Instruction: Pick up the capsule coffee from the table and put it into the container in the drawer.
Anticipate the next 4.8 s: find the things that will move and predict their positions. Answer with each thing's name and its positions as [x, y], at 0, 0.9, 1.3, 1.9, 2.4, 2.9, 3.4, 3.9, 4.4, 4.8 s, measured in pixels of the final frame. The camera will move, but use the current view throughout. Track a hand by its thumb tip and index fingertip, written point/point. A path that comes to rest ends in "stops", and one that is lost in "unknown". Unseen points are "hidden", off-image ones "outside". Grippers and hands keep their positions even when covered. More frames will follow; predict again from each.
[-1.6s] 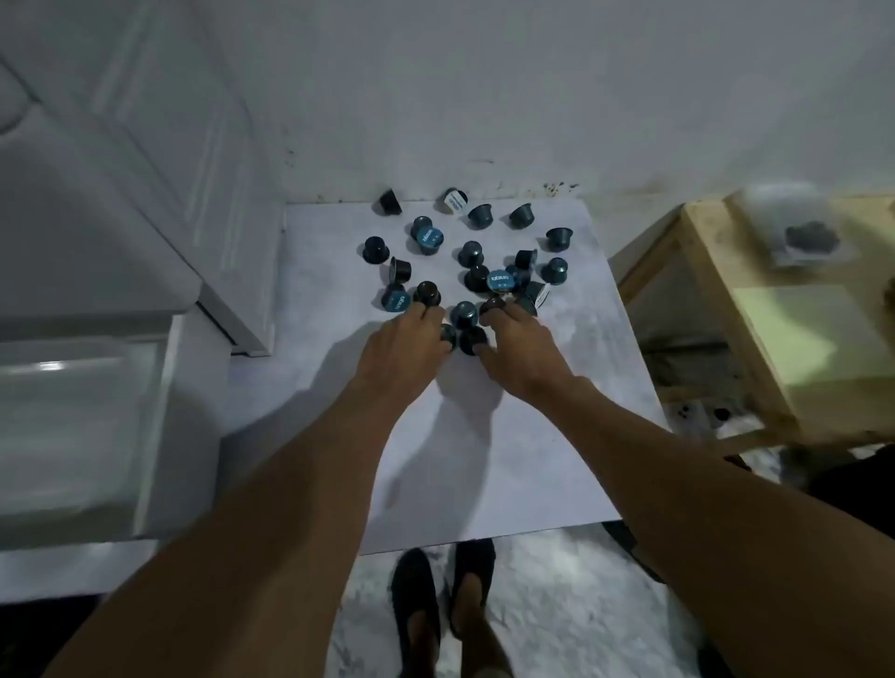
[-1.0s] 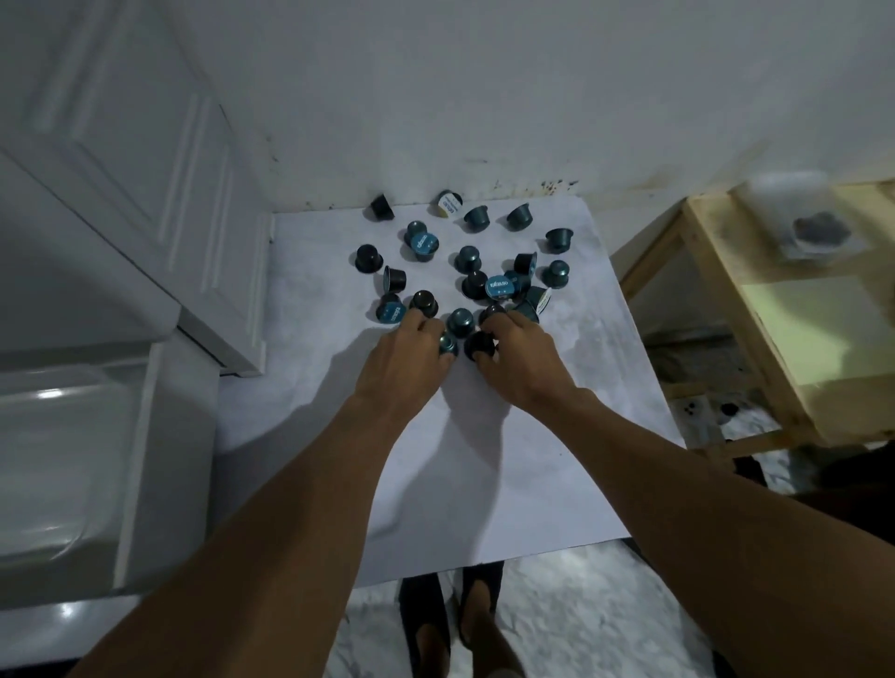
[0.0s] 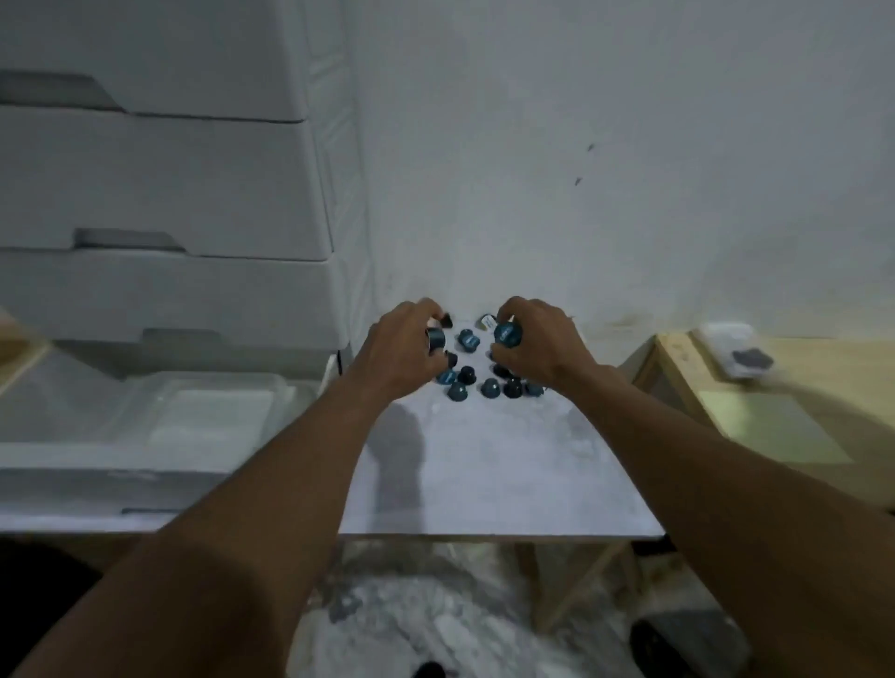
coffee capsule with white lid: [435, 338] outside [36, 400] [119, 417] [129, 447] [106, 460] [106, 457] [104, 455] hidden hidden
coffee capsule with blue lid: [508, 334] [106, 404] [142, 385] [177, 417] [162, 455] [146, 462] stops
left hand: [441, 355]/[439, 321] [5, 459]/outside [66, 423]/[68, 390] [126, 427]/[141, 417] [126, 459]/[145, 445] [117, 456]/[133, 447] [117, 456]/[132, 437] [126, 419]/[149, 404] [186, 360]/[206, 329] [305, 373]/[311, 329]
right hand: [494, 347]/[500, 320] [86, 429]/[102, 395] [123, 407]/[137, 376] [168, 430]/[178, 414] [166, 456]/[170, 449] [160, 457]/[160, 453] [159, 460]/[153, 456] [152, 432]/[178, 422] [228, 372]/[270, 351] [341, 369]/[380, 342]

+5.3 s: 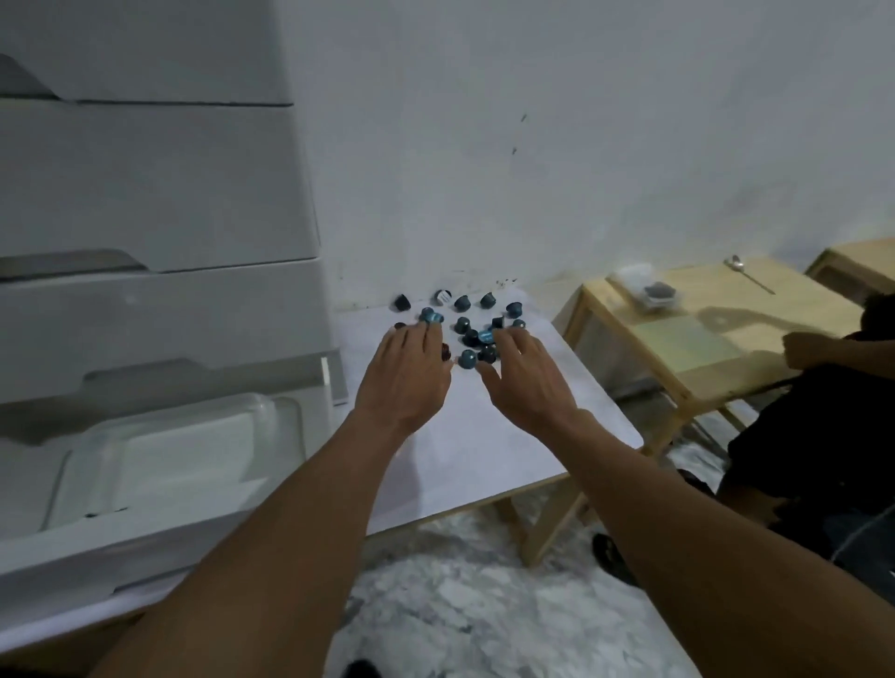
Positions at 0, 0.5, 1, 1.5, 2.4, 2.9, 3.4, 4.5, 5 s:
coffee capsule with white lid: hidden hidden hidden hidden [481, 293] [425, 348] [191, 407] [149, 450] [158, 470]
coffee capsule with white lid: [467, 359] [467, 359] [462, 358] [461, 362] [530, 288] [484, 327] [264, 376] [203, 462] [213, 483]
left hand: [446, 362]/[433, 334] [434, 363]/[429, 349] [443, 357]/[442, 359] [435, 368]/[440, 355] [487, 298]/[480, 284] [441, 368]/[421, 326] [190, 435]/[190, 404] [154, 471]/[161, 442] [153, 494]/[172, 462]
right hand: [482, 359]/[494, 335] [470, 342]/[478, 332] [469, 360]/[463, 355] [470, 356]/[464, 352] [534, 290]/[533, 277] [488, 342]/[479, 307] [263, 395]/[240, 358] [210, 441]/[200, 444] [205, 470]/[196, 475]

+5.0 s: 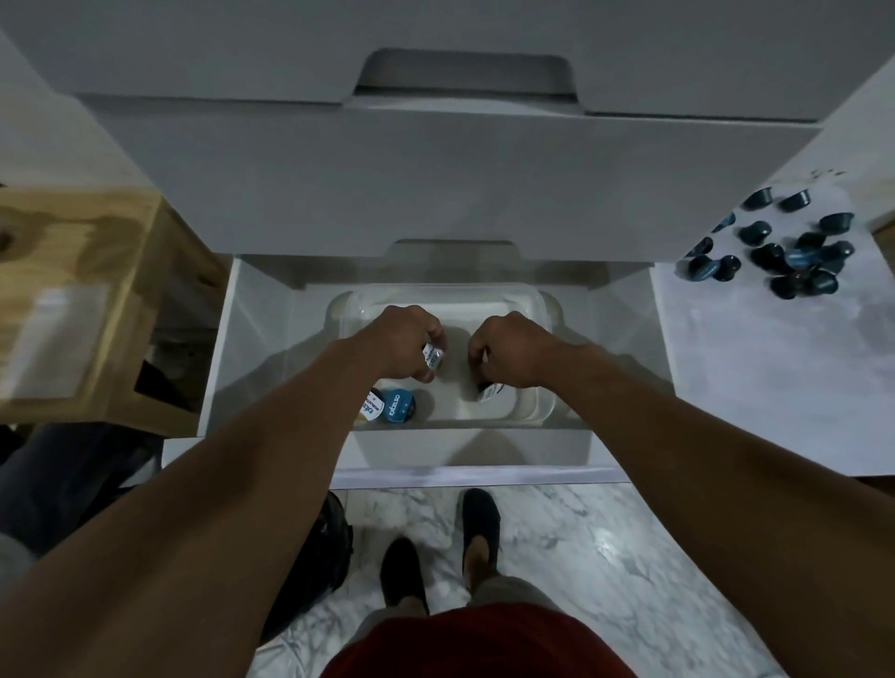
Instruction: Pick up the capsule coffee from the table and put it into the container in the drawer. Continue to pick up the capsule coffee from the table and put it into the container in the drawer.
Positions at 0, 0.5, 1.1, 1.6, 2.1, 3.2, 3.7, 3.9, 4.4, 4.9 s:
coffee capsule with white lid: [432, 356] [432, 358] [434, 354] [430, 360] [426, 397] [430, 404] stops
coffee capsule with white lid: [488, 386] [468, 389] [486, 370] [480, 355] [469, 390] [463, 399] stops
left hand: [431, 383]/[441, 349] [431, 387]/[443, 354] [433, 375]/[442, 351] [432, 375]/[435, 352] [433, 397]/[430, 380] [461, 325]/[456, 302] [742, 322]/[746, 273] [820, 322]/[815, 287] [802, 313]/[785, 284] [730, 263]/[738, 246]
right hand: [485, 371]/[473, 373] [495, 389]/[477, 365] [495, 364]/[472, 364] [481, 374]/[465, 346] [476, 405]/[461, 384] [505, 342]/[516, 323] [802, 328]/[839, 300] [889, 339]/outside [890, 324]/outside [786, 265]/[777, 246]

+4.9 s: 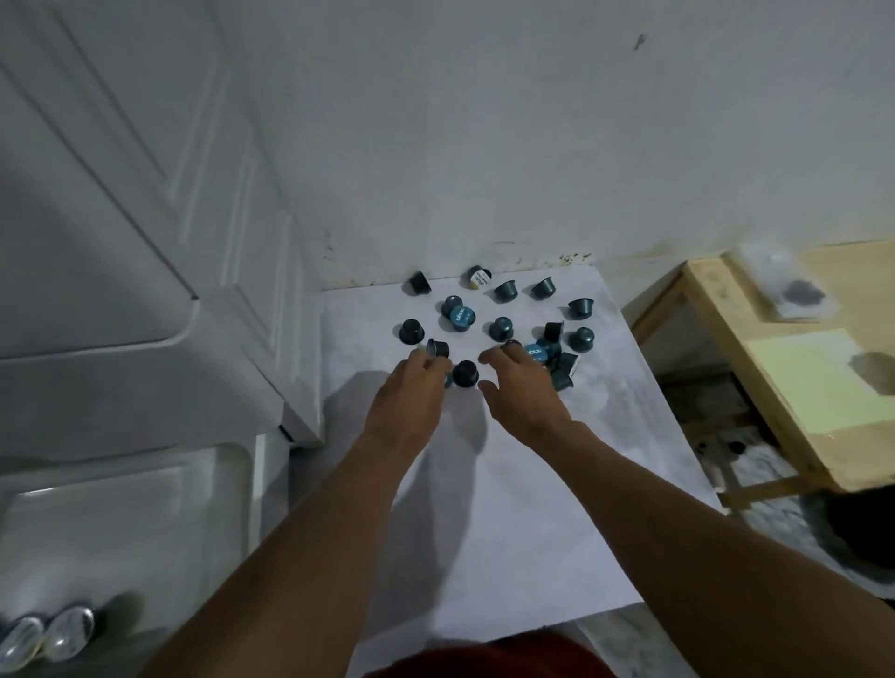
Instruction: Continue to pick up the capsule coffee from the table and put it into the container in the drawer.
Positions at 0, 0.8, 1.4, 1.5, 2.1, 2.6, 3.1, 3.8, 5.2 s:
coffee capsule with blue lid: [446, 377] [428, 368] [431, 347] [434, 336] [463, 334] [416, 525] outside outside [71, 633]
coffee capsule with blue lid: [466, 373] [463, 362] [481, 347] [486, 340] [538, 333] [515, 485] outside [58, 568] [106, 616]
left hand: [433, 383]/[444, 362] [417, 371]/[428, 357] [437, 358]/[428, 332] [443, 344]/[433, 313] [470, 346]/[457, 302] [418, 538]/[396, 470] outside outside [111, 600]/[134, 576]
right hand: [487, 379]/[483, 357] [466, 358]/[458, 347] [476, 351]/[473, 335] [480, 343]/[482, 329] [534, 350]/[529, 302] [506, 504]/[487, 441] outside/[85, 641] [83, 585]/[86, 544] [127, 586]/[127, 565]

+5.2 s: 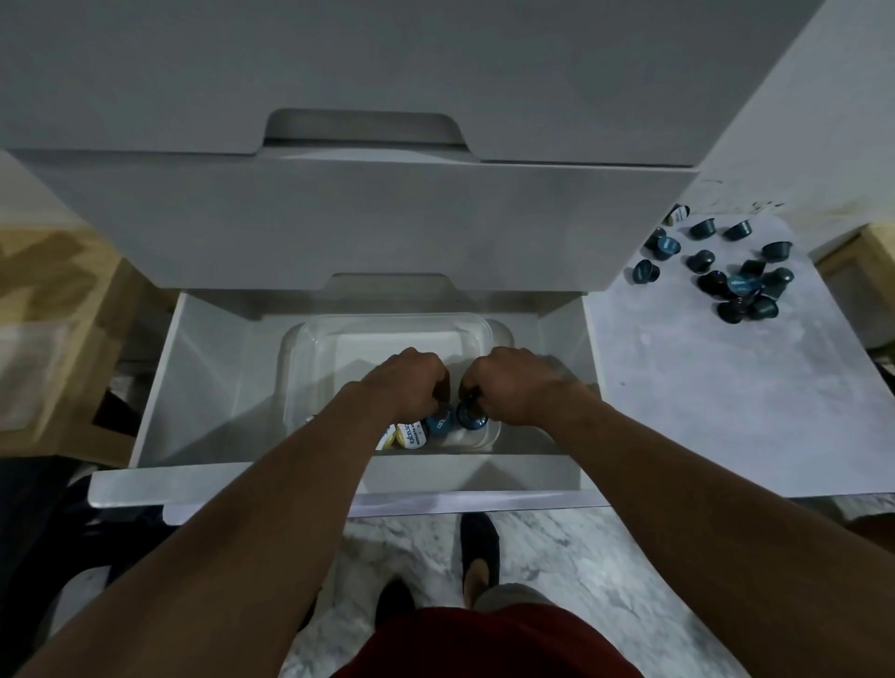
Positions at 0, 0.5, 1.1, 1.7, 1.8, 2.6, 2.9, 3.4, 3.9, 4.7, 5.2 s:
coffee capsule with blue lid: [471, 412] [475, 429] stops
coffee capsule with blue lid: [731, 312] [731, 312] [731, 312] [731, 312] [731, 312] [731, 312] [731, 312] [736, 312] [765, 295] [739, 327] [487, 426]
coffee capsule with white lid: [762, 309] [762, 309] [762, 309] [762, 309] [762, 309] [762, 309] [762, 309] [761, 311] [807, 310] [850, 327] [568, 383]
left hand: [439, 414]/[447, 402] [437, 422]/[447, 410] [442, 354]/[422, 309] [616, 408]/[620, 362] [680, 405]/[685, 358] [822, 333]/[809, 308] [762, 304]/[758, 292] [743, 301]/[744, 290] [786, 299]/[785, 271] [779, 352]/[768, 315] [483, 416]/[486, 403]
right hand: [473, 398]/[458, 387] [472, 420]/[465, 402] [479, 371]/[496, 323] [726, 422]/[767, 376] [790, 429]/[831, 388] [879, 345]/[877, 314] [796, 320]/[783, 297] [764, 306]/[748, 300] [803, 312]/[798, 292] [826, 348]/[829, 300] [547, 407]/[544, 361]

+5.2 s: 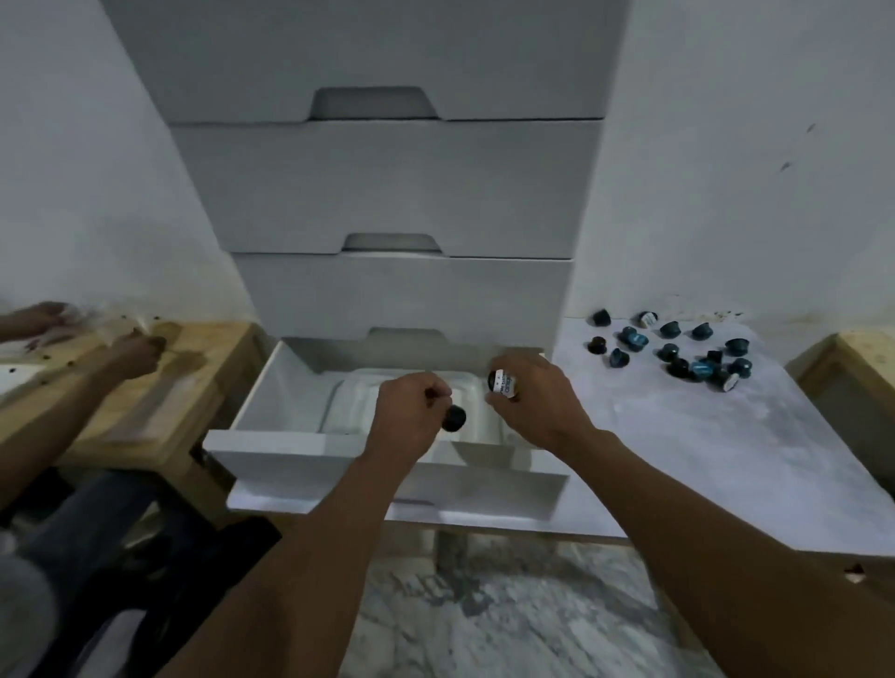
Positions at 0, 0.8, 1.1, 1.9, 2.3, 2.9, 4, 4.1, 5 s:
coffee capsule with blue lid: [453, 418] [452, 434] [442, 421] [361, 388] [363, 407] [365, 416] [349, 426] [349, 428] hidden
coffee capsule with white lid: [502, 383] [470, 389] [472, 388] [406, 389] [400, 401] [390, 420] [376, 429] [375, 430] hidden
left hand: [446, 401]/[449, 394] [452, 435]/[459, 419] [435, 420]/[446, 411] [362, 407]/[370, 390] [360, 412]/[372, 394] [358, 426]/[371, 403] [349, 415]/[360, 402] [348, 414]/[360, 403] [423, 385]/[427, 379]
right hand: [487, 397]/[487, 370] [461, 398]/[463, 378] [458, 394]/[467, 374] [391, 399]/[399, 379] [389, 412]/[393, 389] [394, 413]/[389, 405] [379, 424]/[379, 419] [376, 422]/[377, 418] [462, 377]/[477, 371]

